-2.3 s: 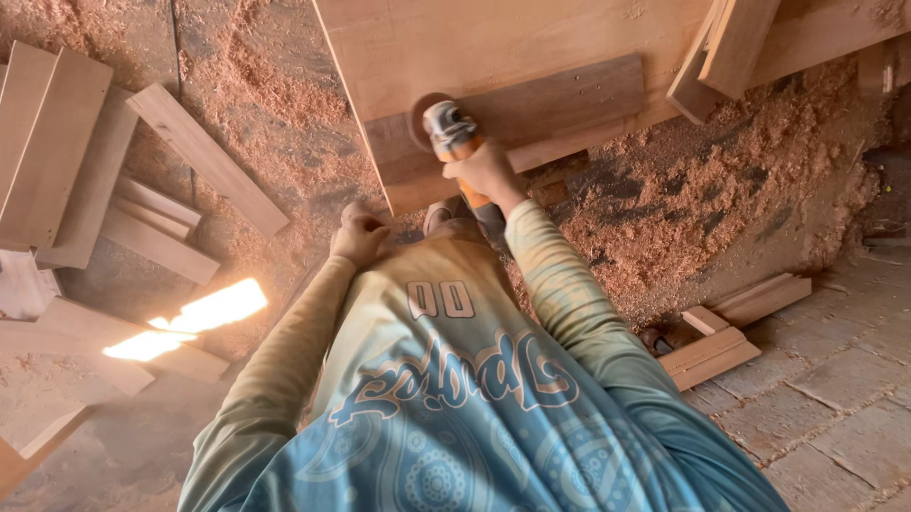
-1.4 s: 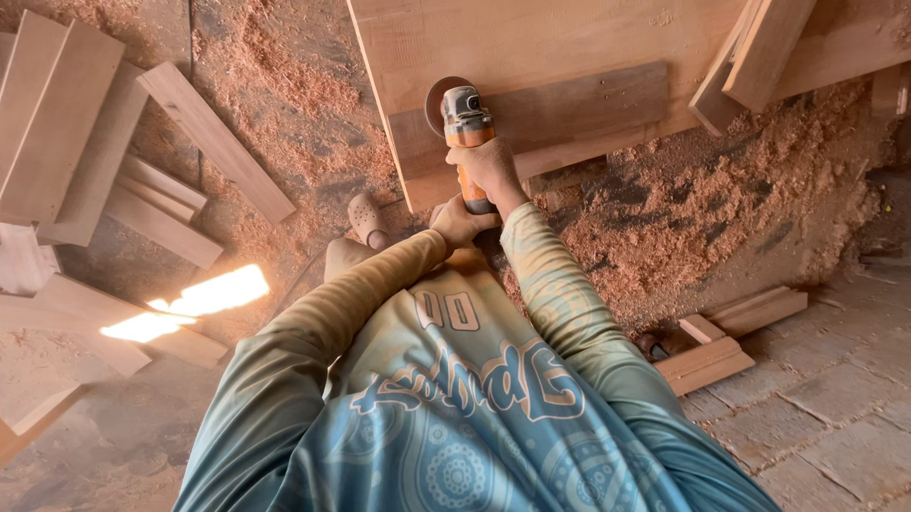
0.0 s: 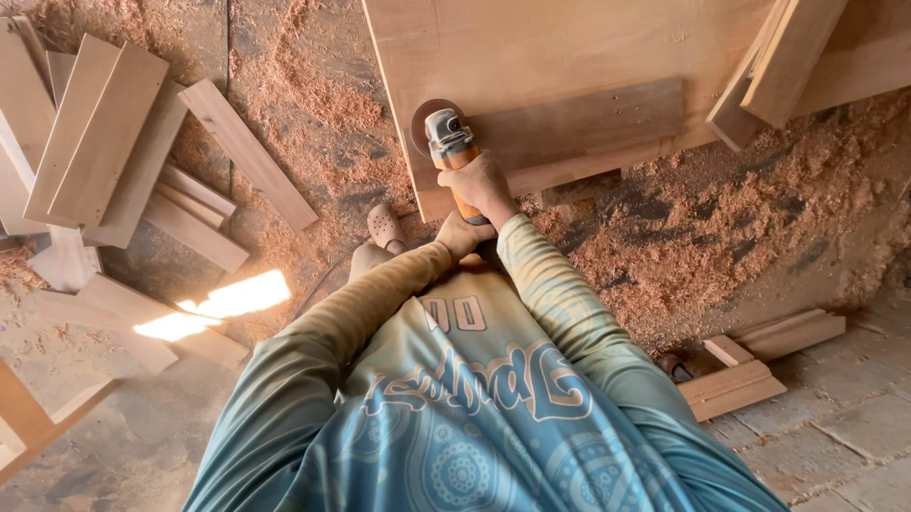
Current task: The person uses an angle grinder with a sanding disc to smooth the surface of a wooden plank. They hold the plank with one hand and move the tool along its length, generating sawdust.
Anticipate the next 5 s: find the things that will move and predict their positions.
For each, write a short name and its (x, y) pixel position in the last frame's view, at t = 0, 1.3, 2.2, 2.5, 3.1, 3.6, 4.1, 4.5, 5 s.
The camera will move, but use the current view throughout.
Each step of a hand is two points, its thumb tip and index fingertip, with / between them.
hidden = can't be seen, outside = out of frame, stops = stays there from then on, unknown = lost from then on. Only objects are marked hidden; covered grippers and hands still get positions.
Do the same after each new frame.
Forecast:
orange angle grinder with sanding disc: (458, 165) (483, 154) (461, 157) (506, 154) (488, 147) (442, 161) (576, 180) (562, 179) (501, 176)
left hand: (498, 227)/(493, 219) (509, 219)/(506, 212) (498, 210)/(494, 204) (530, 214)/(528, 208) (514, 208)/(513, 203) (488, 212)/(488, 203) (594, 241)/(589, 235) (578, 243)/(574, 237) (527, 238)/(525, 230)
right hand: (442, 173)/(455, 169) (463, 164)/(469, 160) (444, 168)/(459, 160) (485, 162)/(492, 159) (468, 154)/(474, 149) (429, 177)/(445, 169) (555, 188)/(563, 178) (539, 186)/(546, 178) (479, 184)/(484, 178)

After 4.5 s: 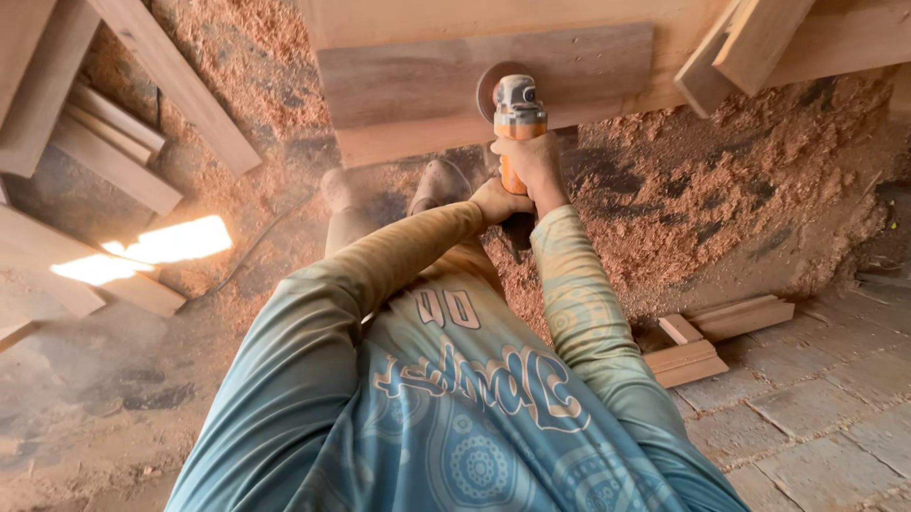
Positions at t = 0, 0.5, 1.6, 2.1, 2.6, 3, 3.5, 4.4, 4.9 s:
orange angle grinder with sanding disc: (520, 137) (454, 131) (507, 138) (568, 135) (471, 128) (444, 132) (444, 130) (624, 142) (643, 131)
left hand: (535, 205)/(530, 199) (481, 199)/(480, 191) (537, 206)/(534, 194) (572, 205)/(566, 197) (492, 199)/(490, 194) (473, 201)/(468, 173) (491, 187)/(487, 176) (626, 210)/(616, 206) (645, 198)/(636, 195)
right hand: (495, 143)/(503, 135) (430, 139)/(437, 133) (488, 156)/(498, 142) (543, 139)/(553, 127) (445, 134)/(453, 128) (420, 145)/(431, 133) (432, 149)/(449, 135) (608, 147)/(613, 138) (624, 132)/(631, 122)

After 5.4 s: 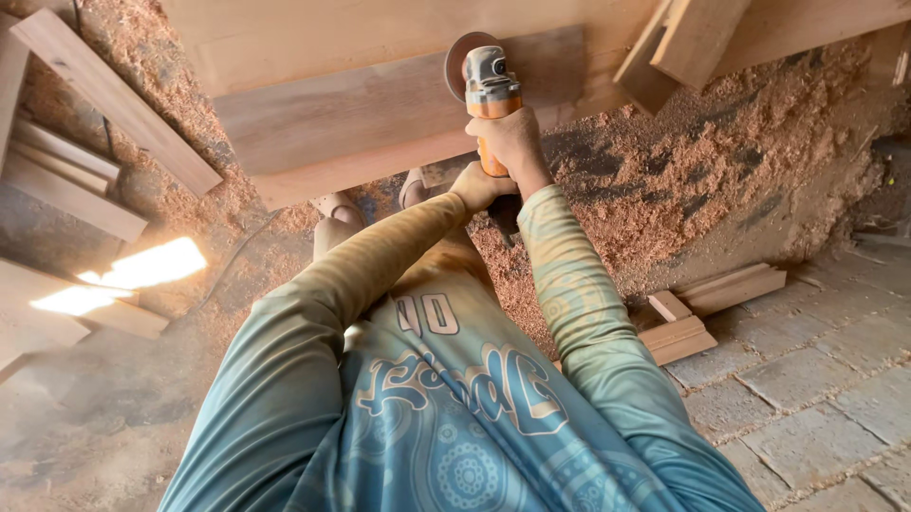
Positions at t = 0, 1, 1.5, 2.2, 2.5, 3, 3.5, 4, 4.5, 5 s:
orange angle grinder with sanding disc: (494, 115) (294, 158) (477, 123) (491, 119) (482, 130) (457, 171) (498, 175) (492, 167) (472, 187) (432, 206)
wooden plank: (406, 101) (406, 101) (406, 101) (406, 101) (406, 101) (380, 118) (393, 119) (435, 130) (410, 137) (401, 138)
left hand: (520, 186)/(514, 179) (371, 200)/(372, 190) (513, 189)/(510, 180) (501, 196)/(487, 171) (384, 210)/(379, 205) (275, 144)/(225, 96) (319, 174)/(290, 79) (310, 126)/(297, 95) (284, 143)/(269, 105) (284, 156)/(276, 135)
right hand: (471, 124)/(478, 118) (284, 184)/(307, 161) (459, 139)/(468, 135) (468, 122)/(471, 112) (464, 131)/(468, 108) (434, 168)/(444, 146) (475, 177)/(492, 157) (467, 167)/(487, 137) (447, 194)/(454, 165) (405, 218)/(411, 191)

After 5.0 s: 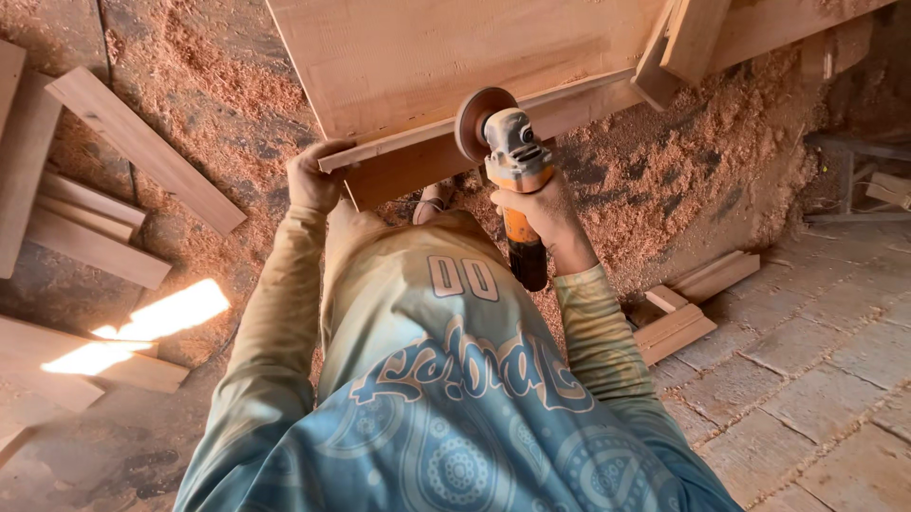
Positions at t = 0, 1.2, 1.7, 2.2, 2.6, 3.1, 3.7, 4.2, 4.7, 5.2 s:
orange angle grinder with sanding disc: (520, 182) (448, 174) (554, 144) (656, 107) (670, 89) (576, 103) (436, 139) (390, 164) (469, 155) (596, 123)
wooden plank: (481, 128) (474, 106) (491, 105) (509, 102) (496, 107) (481, 100) (463, 96) (463, 95) (472, 99) (496, 100)
left hand: (358, 163)/(352, 143) (360, 151)/(360, 132) (364, 146)/(364, 132) (368, 151)/(365, 135) (361, 157)/(360, 142) (354, 151)/(353, 138) (346, 147)/(349, 128) (360, 143)/(352, 133) (350, 139)/(351, 126) (364, 140)/(363, 128)
right hand: (497, 195)/(496, 172) (430, 201)/(435, 178) (534, 159)/(535, 146) (633, 114)/(635, 101) (650, 92)/(646, 76) (556, 114)/(555, 97) (419, 160)/(417, 145) (377, 189)/(383, 176) (451, 175)/(453, 157) (573, 136)/(575, 122)

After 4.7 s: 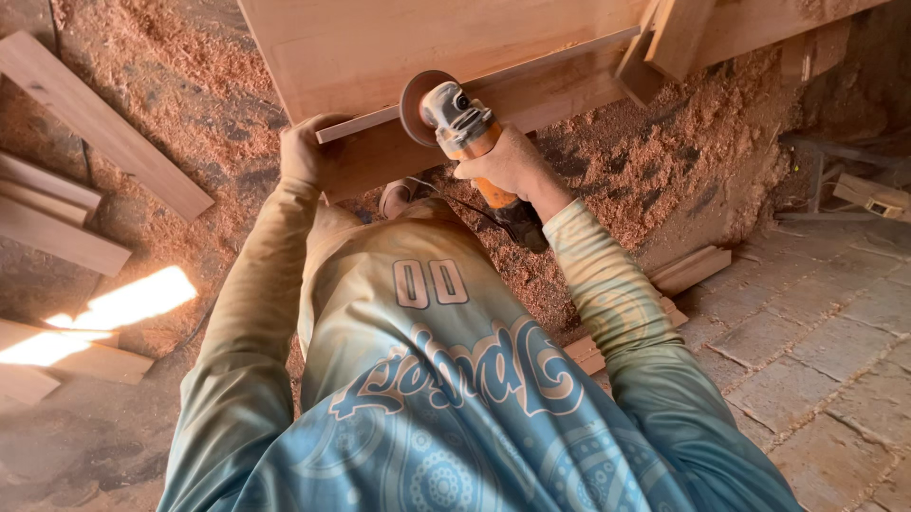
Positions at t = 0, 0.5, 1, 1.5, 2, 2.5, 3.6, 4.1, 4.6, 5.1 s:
orange angle grinder with sanding disc: (477, 151) (604, 119) (686, 78) (499, 135) (393, 144) (490, 122) (648, 65) (484, 116) (406, 144) (472, 137)
wooden plank: (481, 91) (490, 94) (486, 91) (465, 71) (472, 66) (475, 69) (474, 86) (474, 74) (483, 71) (483, 72)
right hand: (458, 171)/(460, 152) (581, 132)/(582, 117) (669, 78)/(669, 63) (483, 158)/(479, 127) (378, 169)/(386, 149) (469, 139)/(471, 122) (628, 70)/(625, 53) (465, 140)/(463, 118) (393, 171)/(399, 156) (457, 162)/(457, 145)

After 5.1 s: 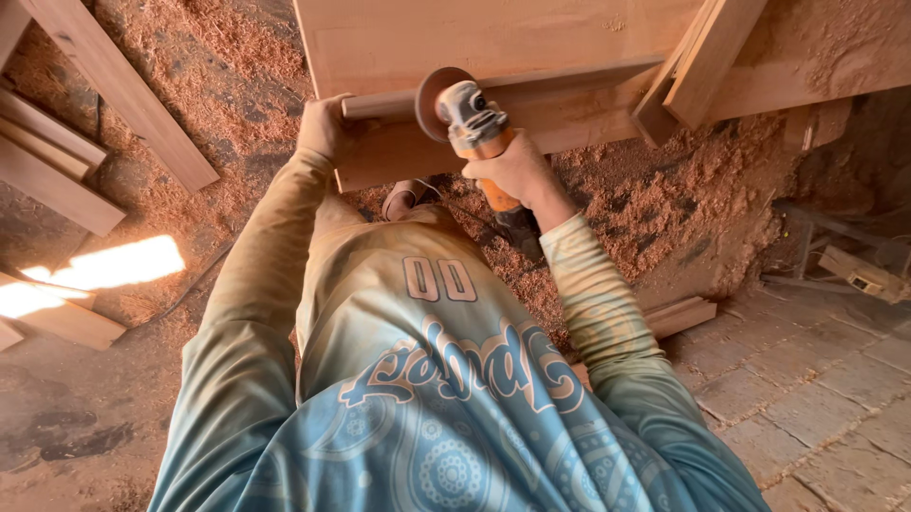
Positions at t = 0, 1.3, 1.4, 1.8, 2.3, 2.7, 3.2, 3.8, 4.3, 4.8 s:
orange angle grinder with sanding disc: (487, 151) (571, 114) (537, 113) (436, 124) (419, 127) (543, 127) (692, 107) (665, 172) (571, 191) (510, 184)
wooden plank: (505, 92) (481, 94) (482, 94) (485, 91) (490, 88) (489, 88) (489, 94) (511, 103) (503, 73) (495, 56)
left hand: (375, 118)/(366, 108) (359, 131)/(354, 116) (359, 130)/(355, 114) (370, 125)/(366, 107) (374, 113)/(368, 108) (368, 125)/(365, 108) (361, 133)/(354, 116) (375, 143)/(384, 147) (349, 127)/(376, 146) (373, 131)/(362, 105)
right hand: (468, 172)/(470, 156) (550, 124)/(552, 103) (513, 127)/(516, 107) (419, 144)/(421, 128) (402, 149)/(411, 138) (521, 141)/(524, 124) (677, 98)/(677, 92) (651, 172)/(654, 148) (553, 199)/(553, 176) (489, 201)/(486, 166)

